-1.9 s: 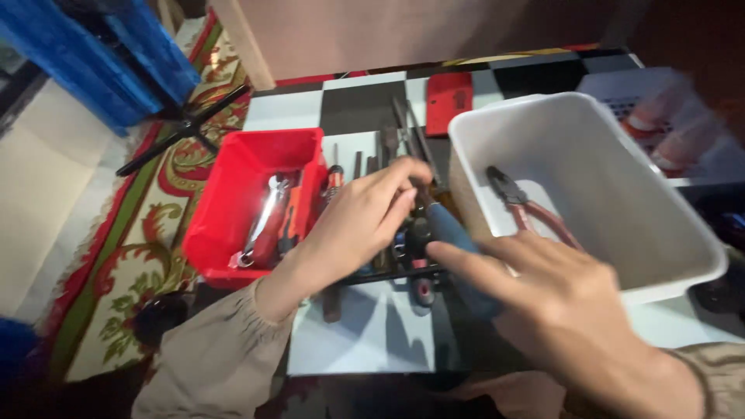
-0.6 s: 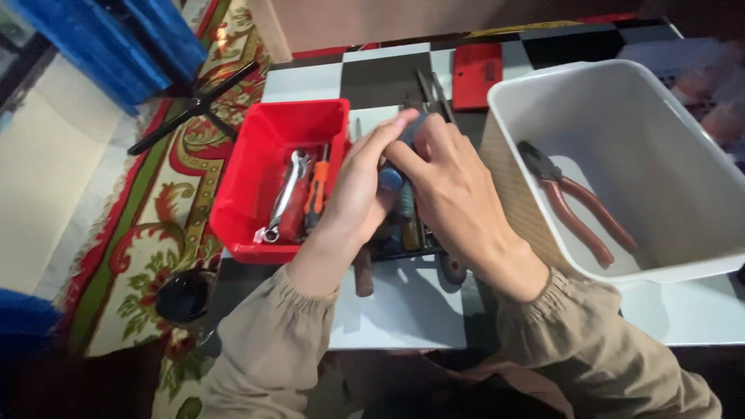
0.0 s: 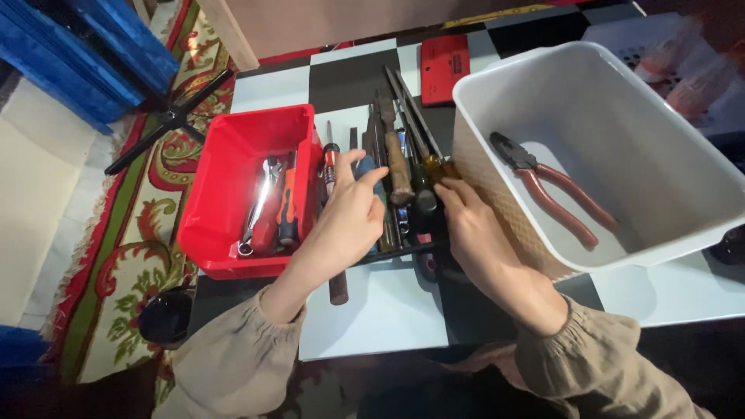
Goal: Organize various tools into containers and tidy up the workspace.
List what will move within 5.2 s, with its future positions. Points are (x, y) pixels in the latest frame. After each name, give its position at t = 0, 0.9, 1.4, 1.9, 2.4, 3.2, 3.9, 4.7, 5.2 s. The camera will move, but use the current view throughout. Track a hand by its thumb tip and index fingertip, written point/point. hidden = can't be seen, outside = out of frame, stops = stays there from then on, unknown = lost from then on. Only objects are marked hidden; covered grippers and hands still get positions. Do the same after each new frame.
blue-handled file: (364, 170) (366, 148) (371, 166) stops
wooden-handled chisel: (396, 157) (396, 157) (396, 157) (396, 157) (396, 157) (396, 157) (396, 157) (373, 137) (385, 126)
left hand: (375, 206)/(385, 168) (391, 203)/(369, 190) (401, 210)/(373, 179) (416, 228)/(441, 197) (423, 220)/(438, 200) (420, 220)/(430, 182) (384, 197)/(401, 176) (398, 181)/(400, 170) (399, 173)/(396, 167)
right hand: (455, 217)/(441, 185) (435, 228)/(445, 188) (430, 250)/(443, 196) (444, 230)/(445, 210) (466, 260)/(453, 235) (441, 279)/(434, 224) (416, 228)/(418, 182) (417, 206)/(421, 183) (426, 207)/(428, 172)

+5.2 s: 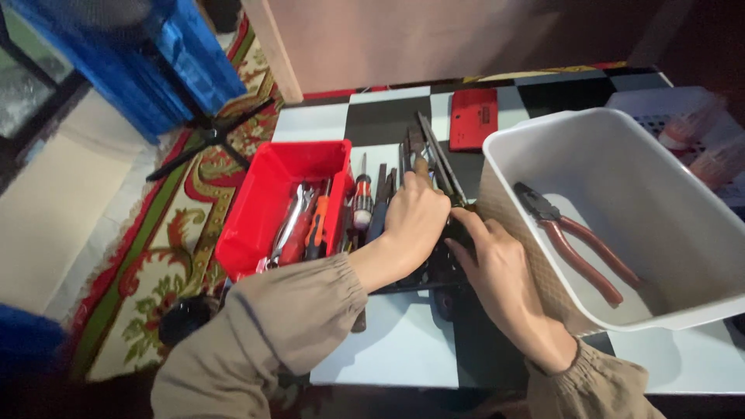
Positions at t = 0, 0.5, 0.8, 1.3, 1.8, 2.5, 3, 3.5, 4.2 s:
wooden-handled chisel: (420, 166) (369, 161) (374, 172) (363, 177) (366, 178) (373, 183) (373, 183) (378, 195) (400, 185)
silver wrench with blue label: (430, 184) (430, 184) (430, 184) (430, 184) (430, 184) (432, 165) (433, 151) (417, 196) (743, 187)
left hand: (427, 209)/(424, 203) (384, 204)/(389, 198) (376, 218)/(380, 199) (405, 215)/(406, 209) (417, 218)/(419, 215) (418, 239)/(417, 234) (418, 239)/(421, 230) (417, 243)/(417, 240) (463, 221)/(462, 217)
right hand: (452, 244)/(456, 212) (411, 229)/(412, 191) (399, 235)/(403, 200) (454, 237)/(426, 203) (447, 199)/(448, 194) (428, 186)/(438, 180) (426, 162)/(444, 166) (420, 179)/(425, 156) (743, 127)/(677, 112)

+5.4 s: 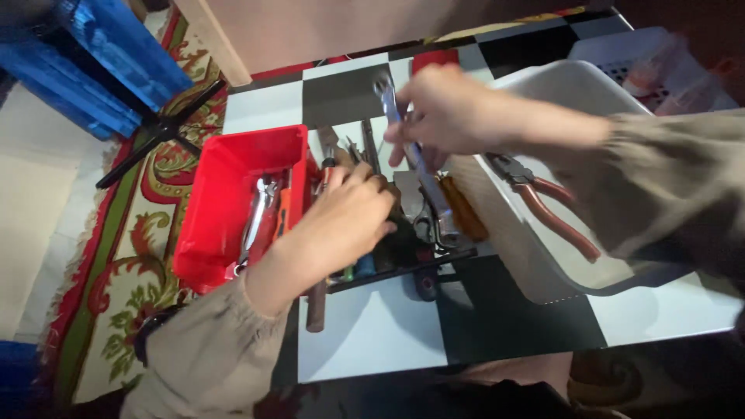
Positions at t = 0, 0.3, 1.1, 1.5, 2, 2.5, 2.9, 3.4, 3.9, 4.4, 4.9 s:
wooden-handled chisel: (343, 159) (334, 166) (304, 158) (326, 172) (326, 172) (337, 175) (337, 169) (332, 164) (333, 163) (336, 162) (337, 158)
silver wrench with blue label: (416, 157) (407, 189) (412, 203) (402, 208) stops
left hand: (389, 228)/(386, 206) (382, 238)/(383, 214) (343, 197)/(336, 183) (338, 243)/(332, 227) (338, 258)/(365, 212) (346, 247)/(378, 208) (348, 247)/(369, 207) (350, 240)/(364, 200) (346, 231)/(360, 195) (344, 232)/(359, 196) (360, 229)/(360, 191)
right hand: (383, 127)/(398, 139) (370, 153)/(381, 161) (374, 160)/(385, 164) (368, 186)/(368, 183) (416, 289)/(405, 270) (388, 282)/(380, 264) (357, 297)/(346, 274) (351, 295)/(347, 280) (356, 287)/(340, 271) (366, 286)/(345, 274) (415, 293)/(385, 277)

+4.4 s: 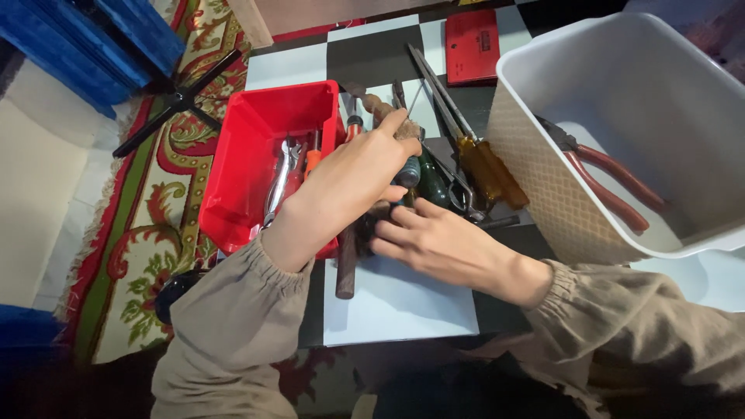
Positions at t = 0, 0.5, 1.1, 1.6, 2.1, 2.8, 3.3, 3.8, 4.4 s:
wooden-handled chisel: (384, 115) (384, 111) (390, 118) (381, 112) (371, 101) (365, 119) stops
green and yellow needle-nose pliers: (393, 209) (400, 210) (401, 218) (418, 216) (507, 209) (710, 8) (684, 100) (633, 145) (542, 189)
left hand: (387, 192)/(406, 153) (405, 189)/(408, 148) (407, 206)/(412, 161) (412, 193)/(414, 144) (412, 176)/(405, 135) (696, 115)/(663, 116) (697, 120)/(719, 154) (661, 179)/(655, 179) (586, 133)/(603, 127)
right hand: (406, 250)/(384, 236) (458, 258)/(428, 240) (453, 248)/(451, 229) (473, 236)/(463, 201) (610, 270)/(585, 198) outside (713, 136)/(698, 109) (628, 172)/(622, 160) (540, 226)/(567, 204)

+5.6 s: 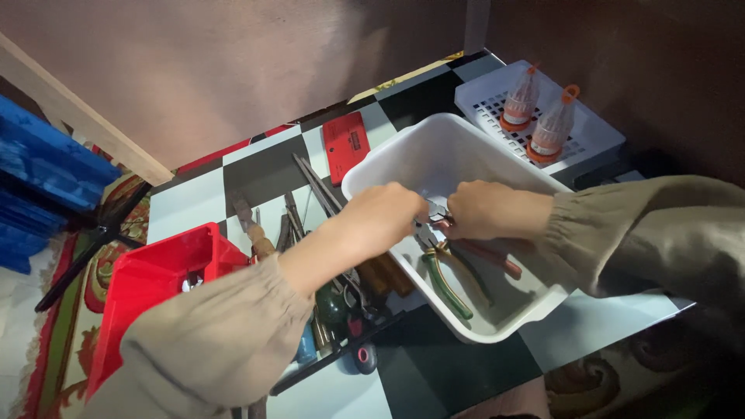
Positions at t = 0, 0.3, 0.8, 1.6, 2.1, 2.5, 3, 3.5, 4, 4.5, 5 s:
wooden-handled chisel: (258, 239) (258, 239) (258, 239) (258, 239) (258, 239) (258, 239) (254, 247) (249, 263) (379, 262) (504, 208) (484, 242)
green and yellow needle-nose pliers: (435, 253) (439, 251) (433, 248) (422, 227) stops
left hand: (411, 231)/(422, 216) (419, 254)/(443, 235) (412, 250)/(427, 229) (428, 200)/(431, 182) (252, 292)/(242, 289) (243, 319)/(243, 285) (295, 274)/(271, 264) (272, 299)/(242, 274) (485, 364)/(415, 311) (522, 244)/(502, 189) (473, 246)/(462, 240)
right hand: (443, 232)/(467, 224) (458, 240)/(480, 231) (459, 226)/(487, 219) (438, 225)/(434, 163) (332, 295)/(336, 277) (313, 332)/(316, 302) (321, 343)/(290, 295) (315, 344)/(276, 269) (415, 334)/(369, 280) (478, 240)/(487, 207) (468, 252)/(464, 247)

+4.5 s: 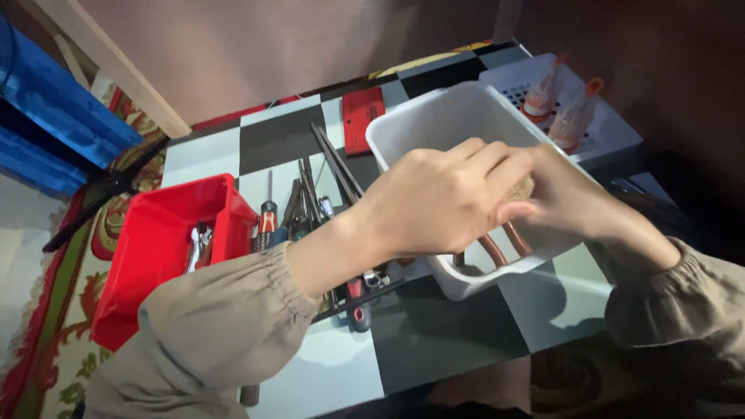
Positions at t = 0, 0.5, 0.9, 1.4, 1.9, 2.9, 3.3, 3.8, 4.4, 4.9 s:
wooden-handled chisel: (518, 189) (495, 221) (478, 244) stops
long amber-handled screwdriver: (347, 190) (347, 190) (347, 190) (347, 190) (351, 212) (338, 203) (539, 195) (522, 209) (530, 249) (520, 251)
left hand: (534, 214)/(521, 162) (485, 215)/(475, 211) (445, 236)/(452, 225) (406, 243)/(410, 209) (332, 245)/(330, 239) (319, 226)/(328, 174) (494, 207)/(529, 179) (492, 215)/(529, 193) (458, 241)/(476, 225) (461, 244)/(495, 232)
right hand: (489, 221)/(501, 192) (477, 234)/(473, 228) (481, 230)/(453, 216) (431, 227)/(432, 207) (370, 233)/(373, 224) (370, 231)/(376, 213) (589, 230)/(626, 183) (553, 239)/(601, 215) (559, 291)/(565, 276) (532, 345)/(535, 255)

